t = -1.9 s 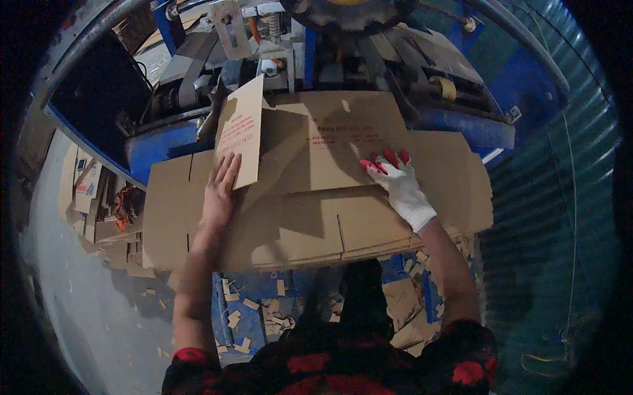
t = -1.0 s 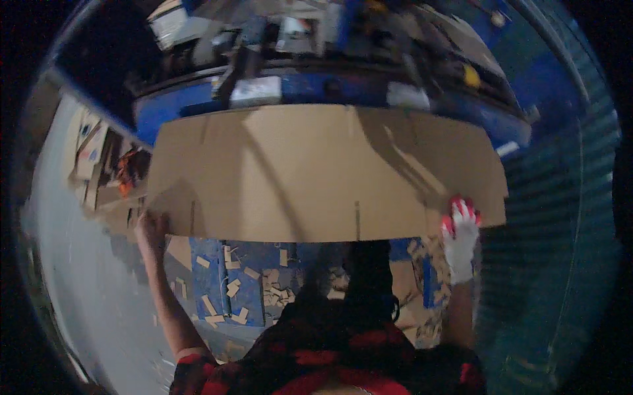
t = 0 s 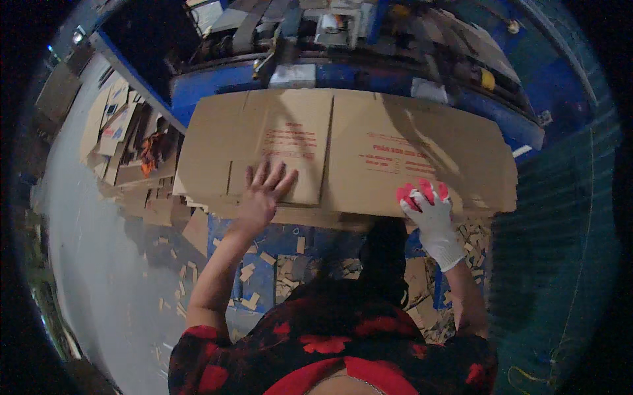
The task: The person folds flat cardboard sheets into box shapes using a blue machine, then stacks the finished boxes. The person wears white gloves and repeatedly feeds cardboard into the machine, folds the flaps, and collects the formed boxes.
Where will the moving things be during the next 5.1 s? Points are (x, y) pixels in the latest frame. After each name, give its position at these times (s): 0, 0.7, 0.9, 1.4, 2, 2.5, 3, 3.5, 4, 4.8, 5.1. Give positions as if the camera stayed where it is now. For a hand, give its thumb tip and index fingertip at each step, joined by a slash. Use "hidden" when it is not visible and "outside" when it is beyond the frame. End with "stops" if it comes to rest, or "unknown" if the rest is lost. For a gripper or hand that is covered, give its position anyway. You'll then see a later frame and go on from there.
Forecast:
printed cardboard box blank: (341, 155) (367, 106) (366, 82) hidden hidden hidden hidden hidden hidden hidden hidden
printed cardboard box blank: (208, 148) (208, 148) (208, 148) (208, 148) (361, 160) (352, 153) (366, 103) (367, 51) hidden hidden hidden
printed cardboard box blank: hidden hidden hidden hidden hidden (355, 154) (355, 154) (355, 154) (349, 153) (345, 166) (345, 162)
left hand: (273, 193)/(292, 169) (291, 148)/(299, 123) (292, 121)/(298, 91) (270, 119)/(265, 101) (186, 196)/(167, 185) (239, 197)/(249, 169) (291, 136)/(293, 107) (301, 70)/(302, 54) (200, 191)/(186, 185) (242, 190)/(232, 163) (271, 200)/(289, 178)
right hand: (422, 220)/(402, 202) (426, 153)/(407, 139) (421, 130)/(401, 115) (446, 111)/(445, 88) (486, 223)/(496, 221) (425, 228)/(415, 205) (430, 153)/(409, 137) (426, 86)/(418, 67) (476, 203)/(502, 199) (407, 239)/(401, 217) (413, 233)/(399, 216)

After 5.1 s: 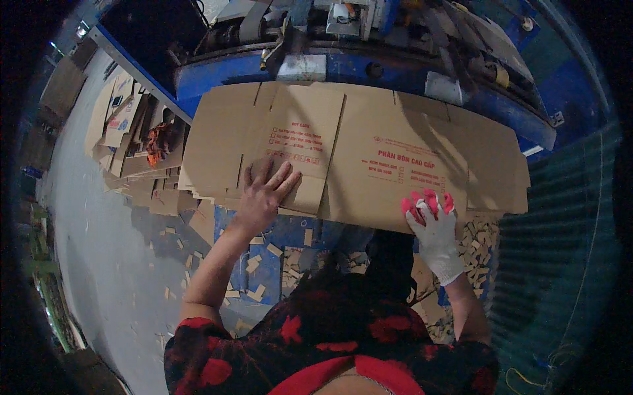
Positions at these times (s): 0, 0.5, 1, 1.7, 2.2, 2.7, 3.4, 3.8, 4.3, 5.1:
printed cardboard box blank: (356, 158) (342, 156) (341, 158) (341, 156) (348, 159) (370, 150) (379, 73) (372, 43) hidden hidden
printed cardboard box blank: (218, 143) (218, 143) (218, 143) (218, 143) (218, 143) (218, 143) (218, 143) (218, 143) (341, 142) (382, 159)
left hand: (278, 194)/(297, 173) (291, 194)/(303, 162) (283, 136)/(268, 120) (334, 170)/(338, 143) (329, 171)/(326, 144) (300, 210)/(296, 164) (299, 106)/(304, 85) (320, 69)/(322, 47) (203, 170)/(189, 162) (208, 186)/(185, 171)
right hand: (423, 232)/(409, 214) (425, 205)/(425, 172) (342, 161)/(342, 133) (354, 153)/(356, 129) (383, 185)/(391, 154) (434, 227)/(424, 206) (437, 128)/(424, 110) (441, 81)/(434, 62) (475, 156)/(495, 137) (494, 215)/(509, 209)

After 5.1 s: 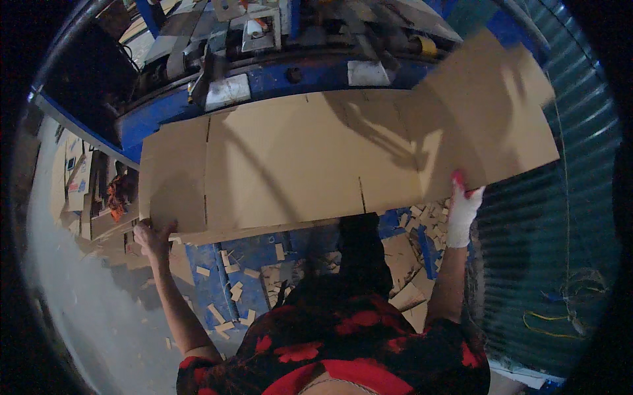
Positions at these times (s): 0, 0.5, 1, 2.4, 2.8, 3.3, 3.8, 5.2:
printed cardboard box blank: (321, 158) (305, 152) (298, 76) hidden hidden hidden hidden hidden
printed cardboard box blank: hidden (168, 180) (168, 180) (311, 166) (297, 163) (300, 99) (287, 39) hidden
printed cardboard box blank: hidden hidden hidden hidden (301, 165) (301, 165) (301, 165) (287, 155)
left hand: (169, 227)/(145, 218) (232, 208)/(231, 174) (229, 109)/(232, 87) (165, 245)/(151, 217) (208, 221)/(213, 189) (225, 144)/(225, 114) (237, 91)/(241, 72) (193, 206)/(165, 202)
right hand: (449, 179)/(463, 169) (386, 196)/(370, 180) (353, 104)/(339, 94) (449, 195)/(469, 179) (377, 216)/(357, 198) (373, 131)/(354, 116) (365, 60)/(352, 37) (461, 175)/(451, 172)

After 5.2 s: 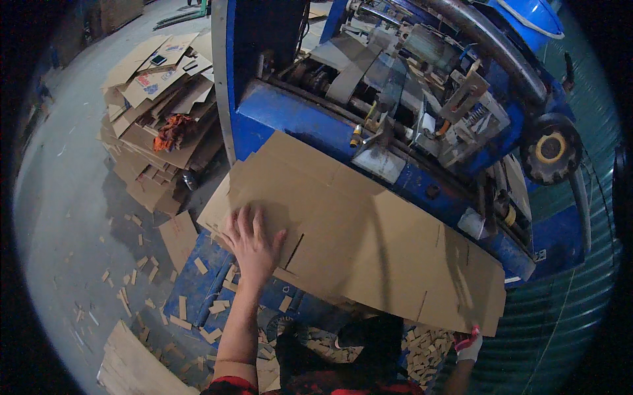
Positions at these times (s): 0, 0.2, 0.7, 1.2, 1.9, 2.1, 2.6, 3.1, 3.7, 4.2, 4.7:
printed cardboard box blank: (371, 242) (370, 243) (372, 239) (378, 236) (384, 247) (393, 267) (403, 240) (424, 186) hidden hidden hidden
printed cardboard box blank: hidden hidden hidden hidden hidden hidden (382, 253) (382, 253) (382, 253) (389, 263) (416, 287)
left hand: (282, 234)/(259, 209) (277, 233)/(245, 207) (254, 230)/(227, 205) (246, 216)/(223, 194) (281, 231)/(281, 219) (280, 260)/(277, 233) (345, 247)/(370, 221) (377, 174)/(396, 155) (314, 195)/(306, 178) (252, 230)/(224, 215) (239, 220)/(235, 191)
right hand: (477, 328)/(471, 322) (478, 329)/(474, 321) (475, 319)/(471, 316) (471, 316)/(469, 314) (479, 330)/(476, 325) (476, 343)/(486, 334) (447, 304)/(442, 290) (469, 240)/(464, 222) (480, 263)/(497, 246) (474, 340)/(487, 353) (481, 343)/(495, 354)

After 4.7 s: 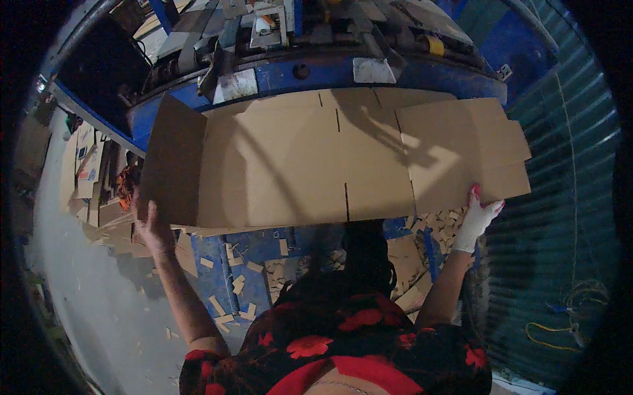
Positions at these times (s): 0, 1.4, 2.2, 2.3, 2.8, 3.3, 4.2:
printed cardboard box blank: (326, 165) (307, 98) (301, 83) (303, 81) (307, 45) hidden hidden
left hand: (151, 206)/(142, 191) (238, 140)/(236, 113) (241, 121)/(244, 99) (234, 117)/(239, 94) (233, 72)/(233, 52) (180, 136)/(170, 126) (216, 45)/(211, 40)
right hand: (476, 190)/(503, 197) (383, 130)/(361, 120) (384, 115)/(362, 103) (380, 113)/(359, 104) (362, 64)/(348, 50) (442, 132)/(446, 112) (438, 146)/(443, 131)

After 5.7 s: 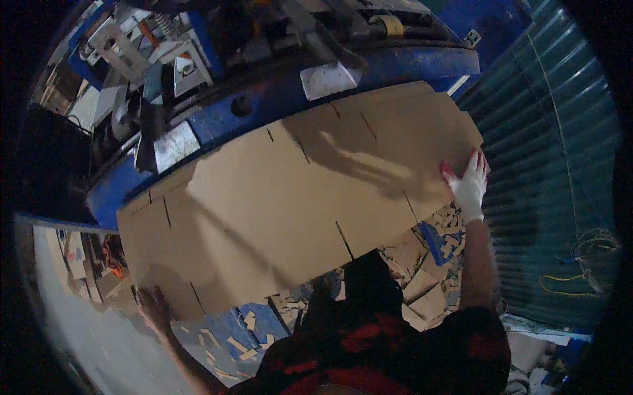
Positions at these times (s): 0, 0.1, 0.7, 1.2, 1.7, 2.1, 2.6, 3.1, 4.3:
printed cardboard box blank: (307, 202) (312, 214) (293, 215) (270, 207) (236, 97) (201, 54) hidden hidden hidden
printed cardboard box blank: hidden hidden hidden (275, 194) (275, 194) (275, 194) (294, 226) (271, 218) hidden
left hand: (151, 288)/(137, 285) (159, 296)/(149, 293) (163, 294)/(144, 297) (210, 277)/(189, 252) (178, 160)/(177, 135) (181, 163)/(169, 146) (174, 304)/(150, 308) (188, 316)/(162, 296) (170, 219)/(155, 210)
right hand: (446, 169)/(478, 149) (453, 190)/(489, 179) (434, 220)/(458, 192) (357, 225)/(351, 221) (314, 117)/(294, 110) (335, 86)/(319, 61) (452, 209)/(478, 197) (401, 254)/(401, 235) (373, 104)/(371, 77)

